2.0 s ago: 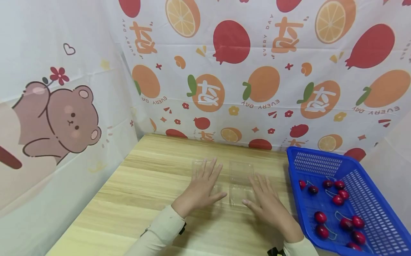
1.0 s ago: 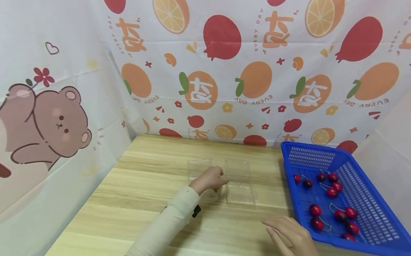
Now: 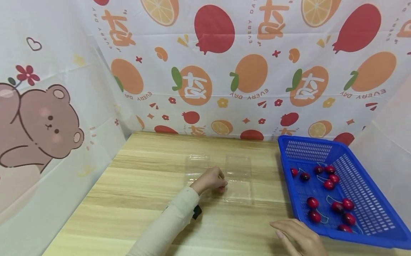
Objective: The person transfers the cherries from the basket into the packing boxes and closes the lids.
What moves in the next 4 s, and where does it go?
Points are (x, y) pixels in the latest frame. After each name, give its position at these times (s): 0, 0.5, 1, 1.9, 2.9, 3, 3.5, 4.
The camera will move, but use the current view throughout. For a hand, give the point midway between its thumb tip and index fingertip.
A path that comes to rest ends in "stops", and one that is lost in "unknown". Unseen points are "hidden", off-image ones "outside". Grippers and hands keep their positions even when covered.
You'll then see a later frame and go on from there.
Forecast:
right hand: (263, 229) (275, 218) (289, 194) (309, 153) (293, 159) (290, 162) (284, 172) (283, 175)

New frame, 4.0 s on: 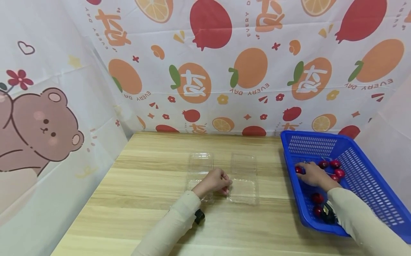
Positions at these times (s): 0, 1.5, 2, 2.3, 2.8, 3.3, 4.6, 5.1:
pair of red cherries with joined stems: (301, 170) (302, 171) (303, 171) (303, 169) (305, 166) (308, 163) (296, 167) (283, 173)
right hand: (286, 172) (288, 177) (288, 177) (288, 175) (289, 170) (292, 165) (279, 168) (266, 173)

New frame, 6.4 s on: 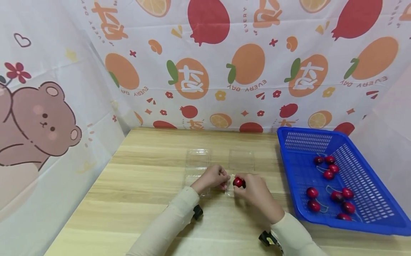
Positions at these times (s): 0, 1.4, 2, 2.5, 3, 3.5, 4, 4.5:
pair of red cherries with joined stems: (241, 183) (235, 189) (235, 189) stops
right hand: (226, 186) (223, 188) (225, 188) (227, 187) (229, 185) (262, 164) (303, 151) (317, 151)

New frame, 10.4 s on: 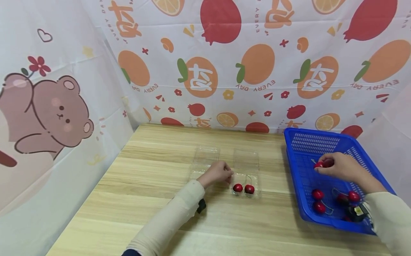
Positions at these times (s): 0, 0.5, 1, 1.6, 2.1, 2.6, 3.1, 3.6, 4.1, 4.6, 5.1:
pair of red cherries with joined stems: (322, 165) (311, 160) (291, 161) (273, 167) (262, 171) (249, 173) (245, 175) (243, 177) (242, 178) (241, 182) (242, 183)
right hand: (307, 171) (294, 164) (275, 164) (256, 168) (246, 173) (235, 175) (232, 177) (229, 180) (228, 181) (230, 177) (228, 186)

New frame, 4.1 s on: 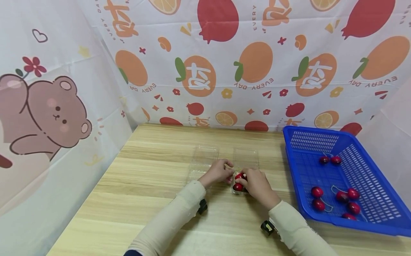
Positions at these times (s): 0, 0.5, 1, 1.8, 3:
right hand: (227, 180) (229, 176) (227, 185) (228, 181) (301, 136)

